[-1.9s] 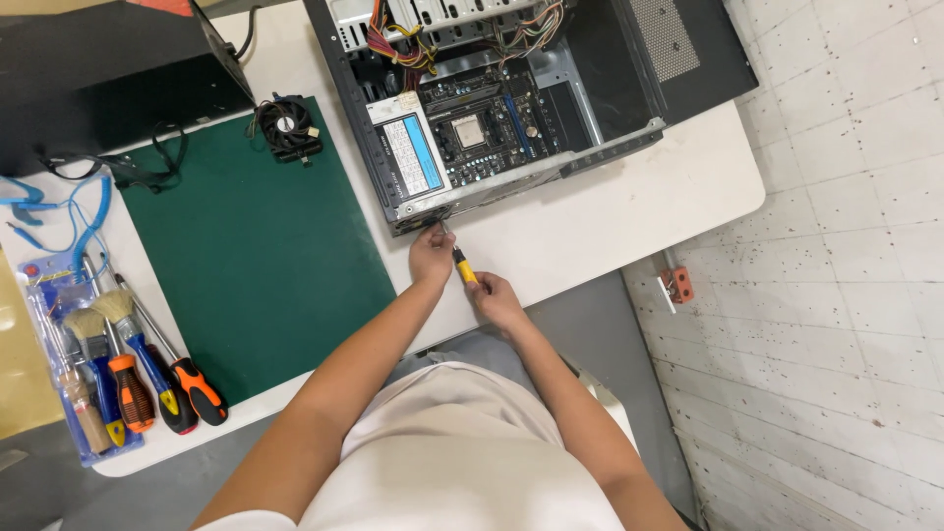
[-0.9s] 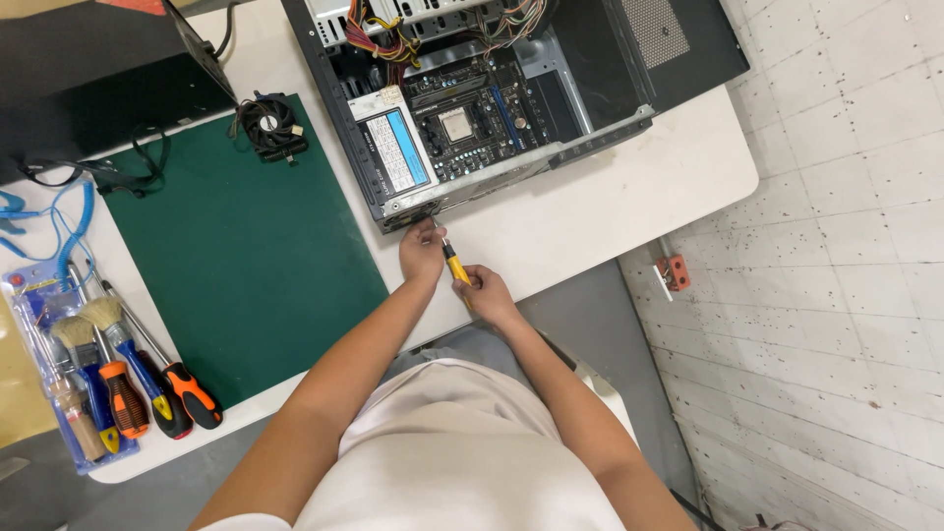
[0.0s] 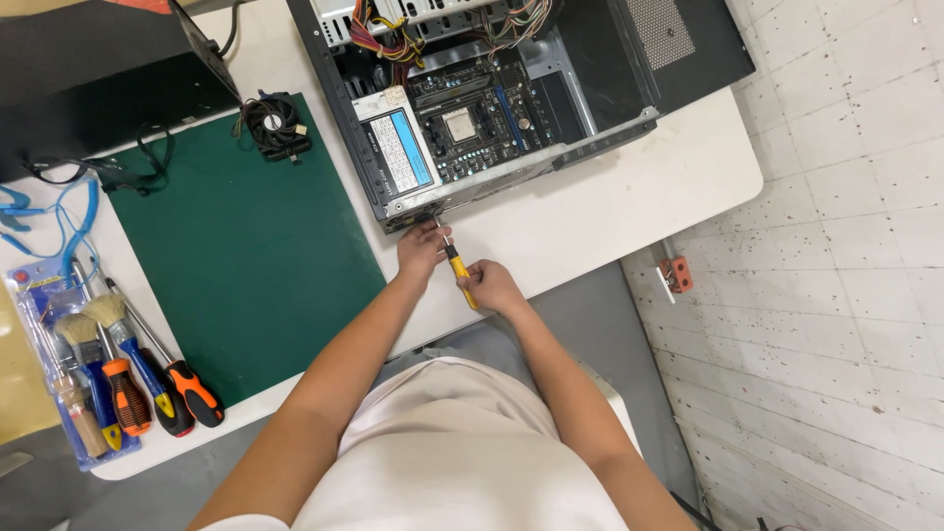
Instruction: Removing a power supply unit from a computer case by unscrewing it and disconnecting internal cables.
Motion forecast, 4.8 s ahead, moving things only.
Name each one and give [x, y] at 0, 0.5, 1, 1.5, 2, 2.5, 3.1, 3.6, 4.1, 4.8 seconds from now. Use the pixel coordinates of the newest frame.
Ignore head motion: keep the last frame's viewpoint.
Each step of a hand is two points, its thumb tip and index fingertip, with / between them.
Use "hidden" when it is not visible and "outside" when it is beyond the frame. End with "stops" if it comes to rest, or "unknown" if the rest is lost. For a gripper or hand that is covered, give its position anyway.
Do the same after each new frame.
yellow-handled screwdriver: [456, 261] [452, 259] [451, 256] [459, 255] [458, 254] [458, 253] [466, 254] [486, 251] [496, 250] [496, 246]
right hand: [457, 282]/[467, 279] [455, 278]/[465, 277] [457, 275]/[468, 274] [461, 273]/[477, 268] [457, 290]/[475, 279] [469, 282]/[469, 263] [476, 277]/[476, 268] [497, 276]/[489, 274] [510, 267]/[496, 271] [514, 256]/[497, 270]

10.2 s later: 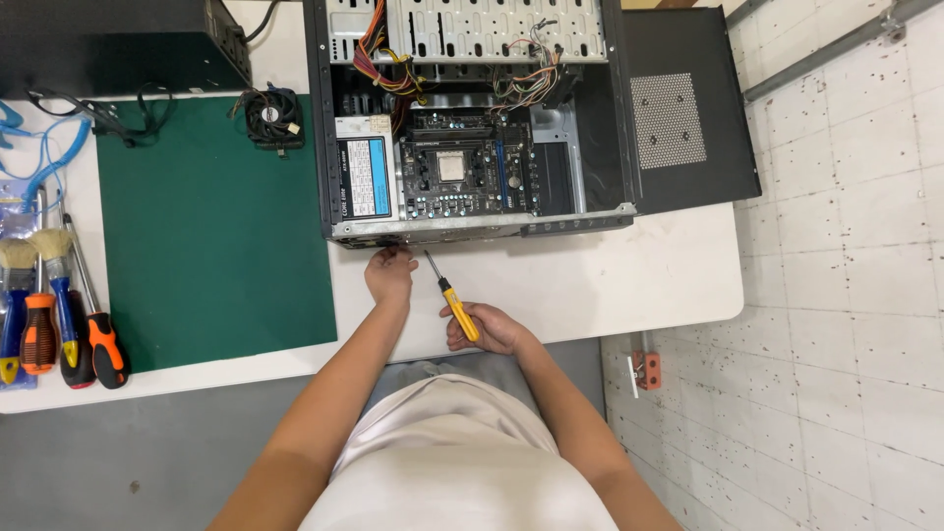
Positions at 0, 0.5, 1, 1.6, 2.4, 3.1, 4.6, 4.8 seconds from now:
yellow-handled screwdriver: [448, 292] [450, 292] [450, 289] [440, 285] [368, 303] [358, 299] stops
left hand: [406, 249]/[399, 249] [379, 262]/[393, 271] [143, 214]/[140, 202] [92, 106]/[90, 101] [346, 266]/[344, 247] [352, 258]/[343, 241] [362, 261]/[350, 251] [360, 267]/[357, 258]
right hand: [459, 308]/[436, 313] [459, 308]/[437, 312] [457, 300]/[438, 304] [440, 303]/[427, 299] [368, 319]/[368, 324] [362, 312]/[353, 322] [346, 306]/[345, 314] [339, 299]/[338, 312]

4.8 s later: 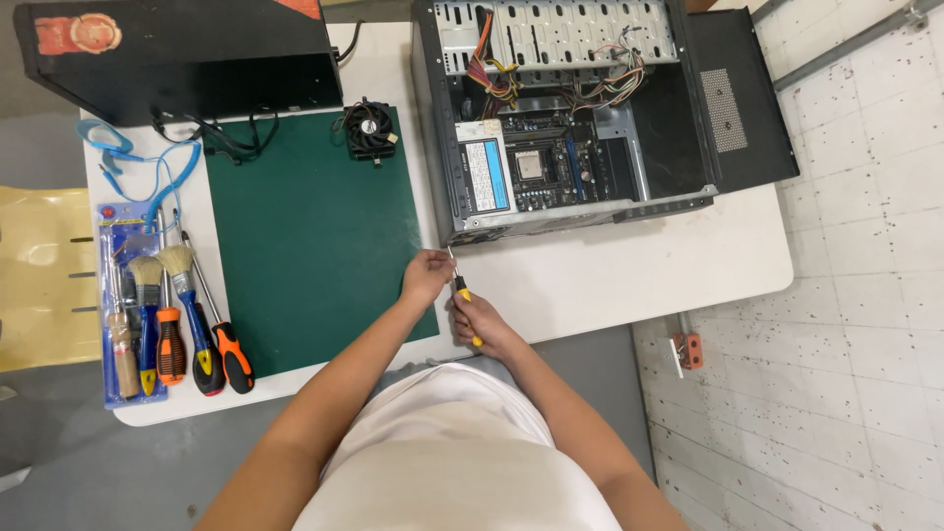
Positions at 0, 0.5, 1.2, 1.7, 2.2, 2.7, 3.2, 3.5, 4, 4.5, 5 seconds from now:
left hand: [454, 263]/[447, 255] [470, 265]/[440, 214] [458, 256]/[436, 229] [462, 268]/[460, 264] [464, 278]/[465, 263] [480, 282]/[464, 274] [456, 293]/[468, 274] [457, 272]/[455, 254] [456, 248]/[453, 246] stops
right hand: [452, 291]/[450, 303] [455, 289]/[454, 300] [479, 313]/[479, 288] [466, 289]/[472, 289] [451, 316]/[458, 321] [462, 314]/[476, 313] [469, 316]/[467, 307] [452, 325]/[459, 311] [465, 314]/[462, 307] [479, 307]/[473, 301] [476, 300]/[486, 297]

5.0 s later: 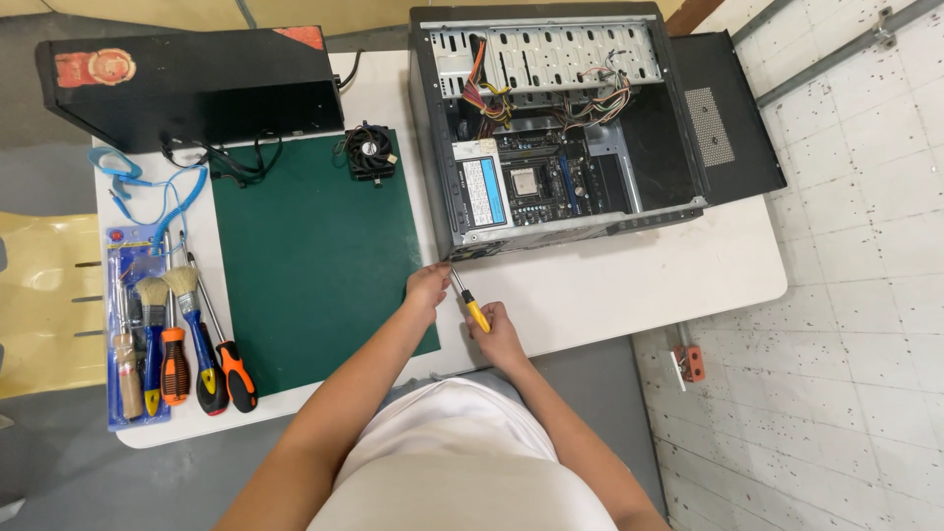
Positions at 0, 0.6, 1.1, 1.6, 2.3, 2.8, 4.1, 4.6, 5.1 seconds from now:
yellow-handled screwdriver: [469, 301] [453, 313] [447, 317] [446, 307] [443, 298] stops
black cable bundle: [245, 164] [245, 164] [245, 164] [245, 164] [238, 159] [231, 155] [224, 161] stops
left hand: [451, 263]/[446, 264] [420, 268]/[428, 273] [231, 212]/[226, 206] [191, 156]/[187, 144] [218, 175]/[213, 159] [227, 183]/[210, 154] [199, 172]/[201, 146] [204, 158]/[191, 148] [206, 149]/[195, 140]
right hand: [469, 317]/[479, 314] [459, 331]/[468, 321] [453, 336]/[462, 326] [450, 324]/[458, 317] [448, 314]/[457, 307] stops

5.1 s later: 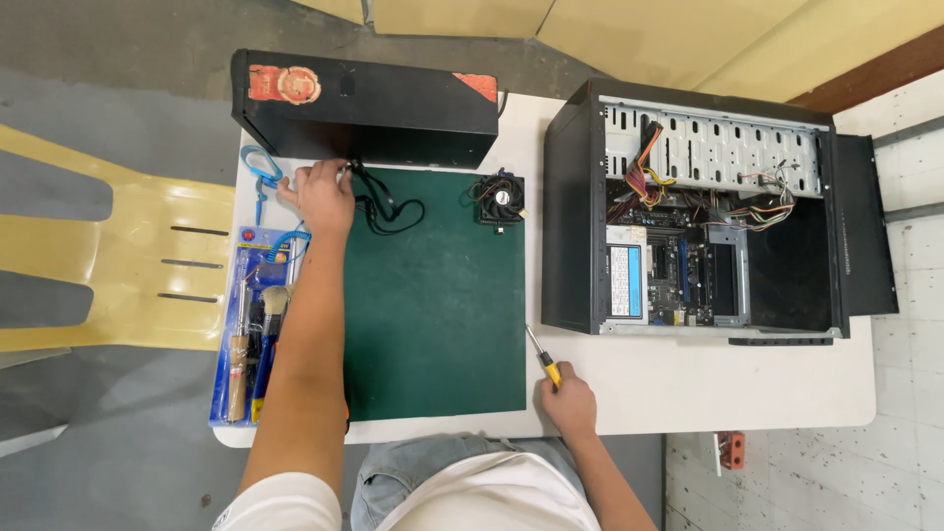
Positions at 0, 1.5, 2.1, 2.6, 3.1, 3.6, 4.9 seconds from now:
yellow-handled screwdriver: [546, 361] [545, 361] [546, 361] [546, 360] [546, 358] [546, 360] [399, 324]
black cable bundle: [385, 207] [385, 207] [385, 207] [385, 207] [399, 212] [427, 201] [421, 194]
left hand: [348, 170]/[342, 161] [332, 170]/[337, 171] [327, 190]/[335, 162] [328, 188]/[339, 165] [397, 239]/[406, 188] [423, 198]/[437, 185] [405, 340]/[402, 316]
right hand: [549, 380]/[555, 371] [550, 381]/[555, 373] [549, 381]/[555, 374] [550, 379]/[556, 370] [549, 377]/[555, 371] [550, 381]/[556, 371] [451, 401]/[441, 374]

